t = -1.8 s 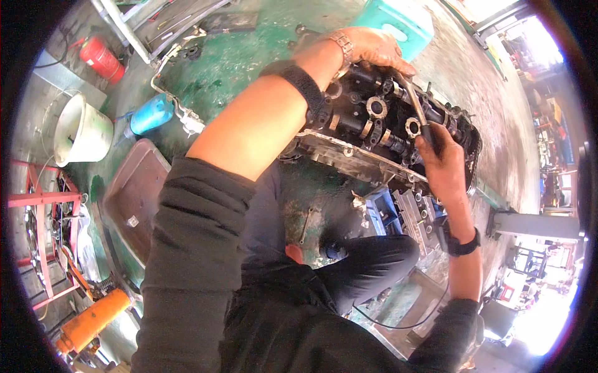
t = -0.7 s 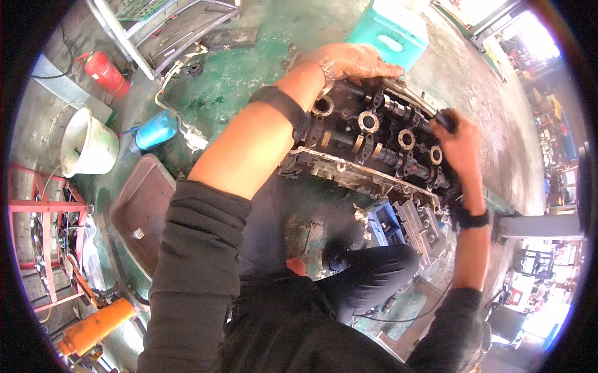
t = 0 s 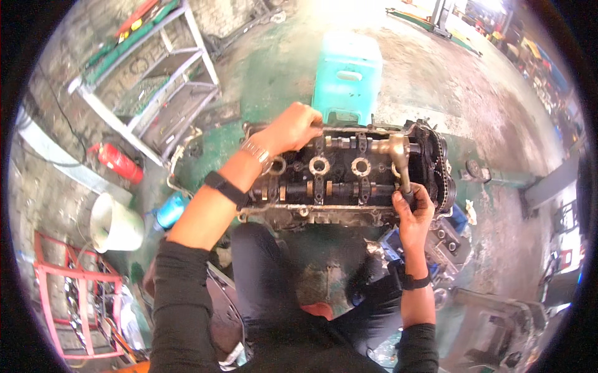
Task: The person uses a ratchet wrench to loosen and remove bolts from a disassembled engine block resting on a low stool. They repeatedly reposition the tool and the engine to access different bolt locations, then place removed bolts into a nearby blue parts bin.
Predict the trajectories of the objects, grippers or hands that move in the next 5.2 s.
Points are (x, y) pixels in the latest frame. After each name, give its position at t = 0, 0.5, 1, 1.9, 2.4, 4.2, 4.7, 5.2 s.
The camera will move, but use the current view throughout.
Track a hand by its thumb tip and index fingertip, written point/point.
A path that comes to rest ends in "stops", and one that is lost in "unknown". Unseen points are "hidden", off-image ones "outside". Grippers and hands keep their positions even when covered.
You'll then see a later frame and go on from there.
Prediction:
large ratchet wrench with black grip: (403, 171) (381, 174) (383, 176) (369, 177) stops
left hand: (318, 136)/(313, 130) (315, 131)/(306, 127) (307, 129)/(297, 126) (300, 126)/(287, 126) (297, 126)/(289, 124) (301, 128)/(291, 125) stops
right hand: (395, 194)/(399, 190) (387, 199)/(395, 192) (387, 203)/(398, 194) (377, 203)/(390, 190) stops

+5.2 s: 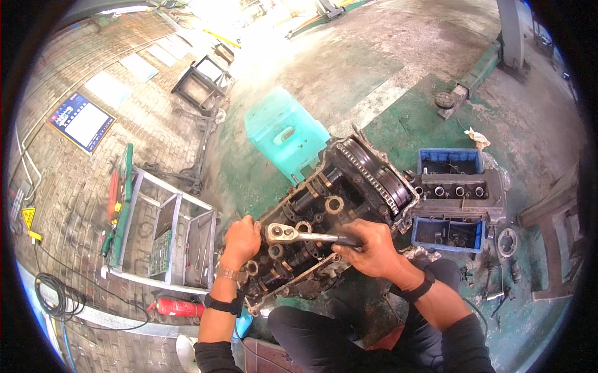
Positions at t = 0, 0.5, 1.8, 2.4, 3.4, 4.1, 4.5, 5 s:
large ratchet wrench with black grip: (313, 237) (312, 237) (311, 238) (311, 238) (309, 239) (309, 240) (300, 237) (301, 236)
left hand: (259, 224)/(250, 226) (258, 223)/(251, 227) (259, 224)/(250, 228) (258, 224)/(249, 230) (257, 224)/(250, 231) (254, 223)/(247, 228) (238, 228)/(242, 217) (241, 232)/(240, 217)

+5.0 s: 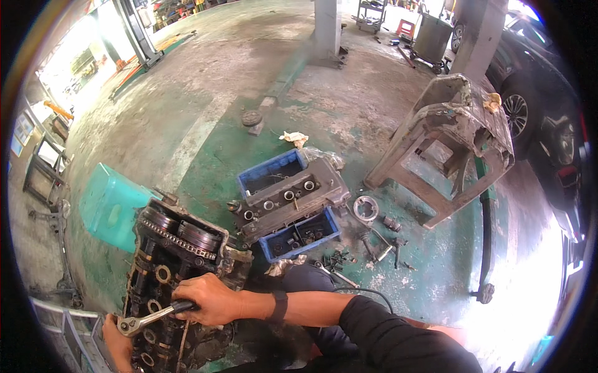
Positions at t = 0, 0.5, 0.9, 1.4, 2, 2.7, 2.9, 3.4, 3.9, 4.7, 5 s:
large ratchet wrench with black grip: (156, 315) (163, 315) (169, 312) (169, 311) (169, 311) (175, 300) (175, 301) (173, 302) (173, 303) (170, 307) (169, 307)
left hand: (122, 330)/(113, 317) (124, 319)/(123, 325) (131, 319)/(126, 319) (127, 315)/(125, 320) (126, 316)/(124, 320) (128, 312)/(126, 315) (133, 317)/(128, 311) (129, 313)/(126, 316) (130, 317)/(126, 316) (126, 315)/(124, 320) (125, 316)/(123, 316)
right hand: (182, 317)/(180, 301) (188, 315)/(182, 295) (191, 311)/(185, 295) (191, 311)/(186, 293) (191, 312)/(185, 295) (196, 303)/(190, 288) unknown

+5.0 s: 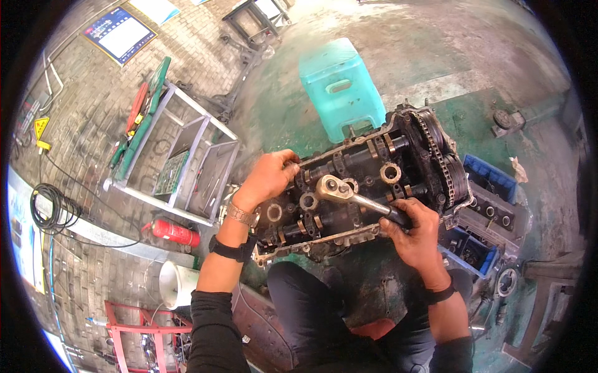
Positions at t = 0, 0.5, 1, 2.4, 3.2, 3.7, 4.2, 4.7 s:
large ratchet wrench with black grip: (363, 200) (362, 201) (363, 201) (444, 210) (542, 244) (474, 311) stops
slim ratchet wrench with black grip: hidden hidden hidden hidden hidden (483, 317) (464, 309) (463, 314)
left hand: (297, 165)/(293, 163) (298, 163)/(288, 167) (299, 168)/(291, 167) (368, 245)/(373, 233) (335, 236)/(332, 218) (236, 189)/(231, 183) (242, 190)/(231, 181) (244, 194)/(233, 184)
right hand: (382, 221)/(393, 205) (382, 221)/(393, 203) (381, 221)/(394, 205) (405, 226)/(416, 214) (498, 252)/(497, 256) (463, 322)/(461, 324) (448, 314)/(448, 315) (451, 315)/(451, 317)

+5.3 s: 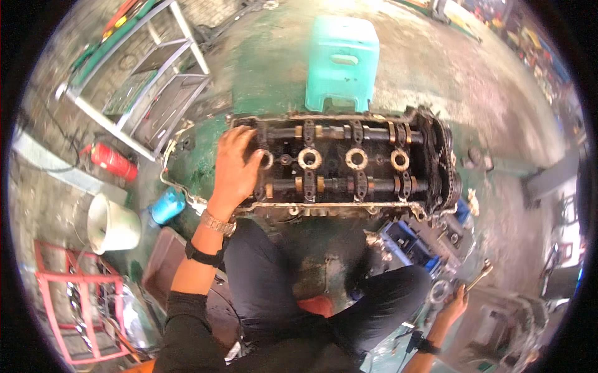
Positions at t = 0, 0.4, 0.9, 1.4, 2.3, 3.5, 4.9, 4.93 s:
slim ratchet wrench with black grip: (474, 282) (450, 182) (312, 158) (299, 161) (323, 146) (307, 157) (313, 152) (315, 152)
left hand: (258, 153)/(251, 132) (265, 152)/(261, 131) (268, 152)/(265, 131) (267, 151)/(263, 130) (297, 127)/(295, 118) (286, 124)/(289, 112) (290, 122)/(290, 117) (290, 122)/(291, 118)
right hand: (462, 287)/(460, 285) (431, 235)/(445, 206) (313, 202)/(321, 175) (300, 197)/(306, 171) (325, 168)/(329, 145) (304, 193)/(300, 166) (314, 192)/(310, 156) (315, 191)/(310, 156)

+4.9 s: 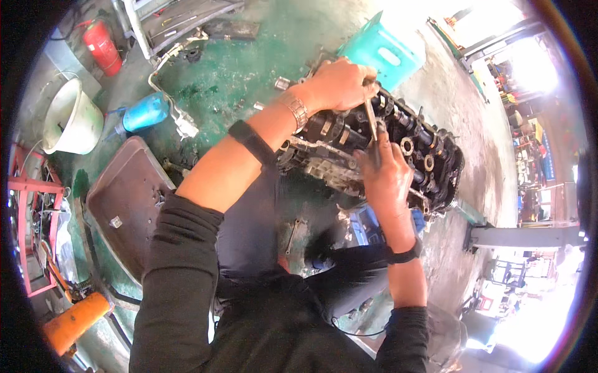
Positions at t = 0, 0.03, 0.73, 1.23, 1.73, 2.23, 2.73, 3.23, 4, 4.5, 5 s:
slim ratchet wrench with black grip: (372, 121) (374, 122) (383, 125) (396, 106) (398, 96) (379, 115) (372, 122) (394, 104) (396, 105) (376, 101) (370, 106)
left hand: (375, 88)/(367, 83) (373, 88)/(366, 84) (376, 85)/(369, 83) (381, 85)/(372, 76) (376, 86)/(363, 78) (365, 61)/(347, 73) (367, 77)/(350, 80) (368, 82)/(352, 79) (341, 73)/(351, 68) (340, 75)/(353, 69) (357, 64)/(349, 56)
right hand: (364, 155)/(380, 125) (365, 155)/(381, 125) (378, 153)/(389, 122) (406, 127)/(408, 104) (412, 104)/(416, 93) (384, 149)/(390, 146) (372, 155)/(379, 135) (402, 121)/(407, 109) (402, 139)/(397, 135) (378, 134)/(382, 123) (368, 135)/(377, 111)

